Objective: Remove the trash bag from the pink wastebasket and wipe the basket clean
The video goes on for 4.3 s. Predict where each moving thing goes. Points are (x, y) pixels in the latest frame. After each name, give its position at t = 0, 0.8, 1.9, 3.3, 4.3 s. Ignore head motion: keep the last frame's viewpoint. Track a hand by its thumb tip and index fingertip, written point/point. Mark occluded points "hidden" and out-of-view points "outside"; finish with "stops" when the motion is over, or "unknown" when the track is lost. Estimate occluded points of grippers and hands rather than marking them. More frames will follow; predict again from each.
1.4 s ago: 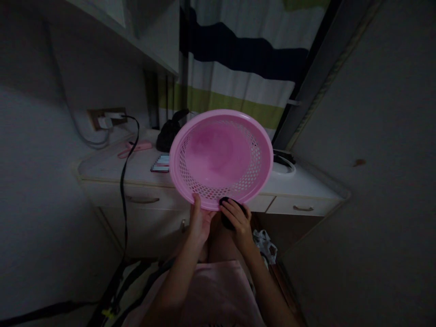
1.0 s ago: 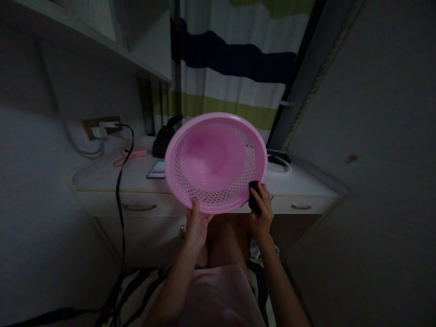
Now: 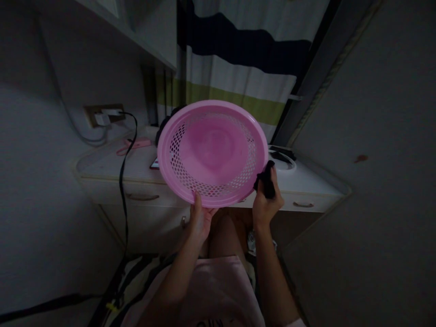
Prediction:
pink plastic wastebasket: (213, 153) (220, 147) (225, 145) (223, 152) (229, 158)
black wiping cloth: (266, 180) (242, 206) (206, 198) (249, 195) (289, 168)
left hand: (198, 191)/(202, 185) (199, 189)/(211, 179) (188, 189)/(201, 181) (201, 188)/(194, 179) (211, 193)/(208, 188)
right hand: (262, 181)/(273, 166) (238, 211)/(244, 195) (210, 204)/(201, 186) (245, 195)/(247, 184) (287, 170)/(295, 153)

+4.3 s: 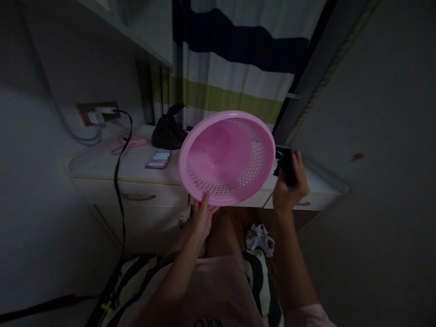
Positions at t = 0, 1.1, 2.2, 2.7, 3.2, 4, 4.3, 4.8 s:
pink plastic wastebasket: (227, 157) (226, 160) (232, 157) (232, 157) (234, 149) (224, 152) (229, 156) (229, 156)
black wiping cloth: (287, 167) (248, 190) (211, 209) (248, 202) (211, 201) (232, 207) (274, 191) (277, 181)
left hand: (209, 192)/(205, 188) (215, 195)/(205, 185) (203, 193)/(211, 190) (204, 190)/(207, 184) (198, 191)/(213, 189) (198, 187)/(208, 185) (204, 188)/(208, 185) (205, 189)/(208, 185)
right hand: (285, 170)/(293, 152) (247, 186)/(247, 188) (212, 222)/(208, 196) (248, 217)/(248, 192) (219, 213)/(207, 190) (240, 213)/(224, 200) (274, 198)/(272, 181) (274, 177)/(280, 167)

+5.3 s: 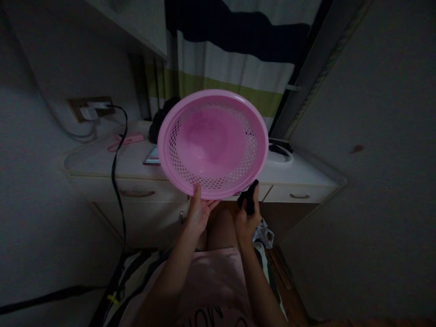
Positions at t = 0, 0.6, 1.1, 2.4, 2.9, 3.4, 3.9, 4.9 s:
pink plastic wastebasket: (213, 144) (216, 144) (232, 154) (206, 138) (199, 145) (219, 154) (228, 156) (224, 152)
black wiping cloth: (249, 197) (240, 193) (214, 205) (234, 188) (293, 146) (234, 95) (195, 115) (257, 184)
left hand: (199, 183)/(203, 178) (202, 183)/(208, 179) (205, 186)/(208, 184) (199, 181)/(211, 176) (200, 187)/(199, 180) (211, 190)/(202, 182) stops
right hand: (246, 199)/(258, 184) (237, 201)/(245, 182) (214, 218)/(211, 195) (233, 191)/(229, 181) (291, 149)/(300, 125) (232, 100)/(227, 65) (196, 121)/(178, 110) (254, 191)/(269, 172)

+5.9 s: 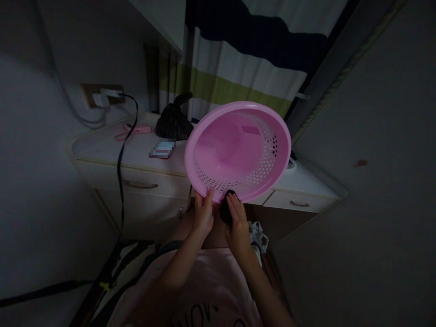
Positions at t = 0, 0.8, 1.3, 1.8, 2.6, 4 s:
pink plastic wastebasket: (238, 152) (235, 152) (239, 143) (253, 133) (238, 126) (231, 135)
black wiping cloth: (227, 208) (256, 198) (212, 200) (219, 181) (233, 182) (282, 154)
left hand: (213, 188)/(203, 180) (200, 183)/(204, 179) (198, 182)/(212, 181) (210, 167)/(212, 160) (208, 165)/(212, 165) (205, 173)/(205, 168)
right hand: (231, 224)/(226, 196) (257, 210)/(249, 192) (211, 211)/(203, 195) (222, 188)/(211, 172) (236, 189)/(224, 184) (278, 153)/(286, 139)

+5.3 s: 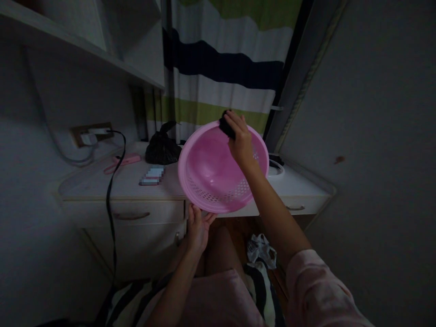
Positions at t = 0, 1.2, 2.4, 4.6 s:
pink plastic wastebasket: (222, 167) (232, 165) (228, 163) (224, 161)
black wiping cloth: (227, 124) (190, 187) (213, 205) (209, 215)
left hand: (198, 202)/(194, 194) (195, 197)/(196, 191) (197, 199)/(198, 194) (200, 204)/(202, 201)
right hand: (232, 131)/(219, 113) (192, 196)/(178, 195) (228, 211)/(201, 206) (218, 227)/(204, 206)

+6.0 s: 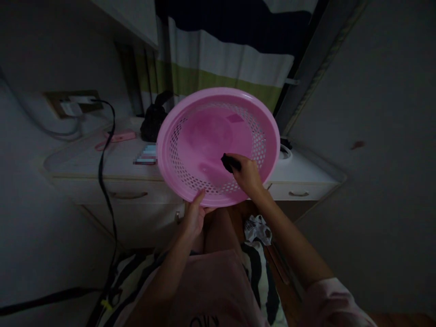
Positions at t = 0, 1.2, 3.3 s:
pink plastic wastebasket: (218, 147) (238, 154) (235, 149)
black wiping cloth: (231, 163) (212, 162) (202, 159)
left hand: (208, 190)/(198, 181) (218, 184)/(207, 180) (215, 189)/(213, 184)
right hand: (234, 167)/(223, 155) (212, 160)/(207, 162) (204, 162)/(198, 154)

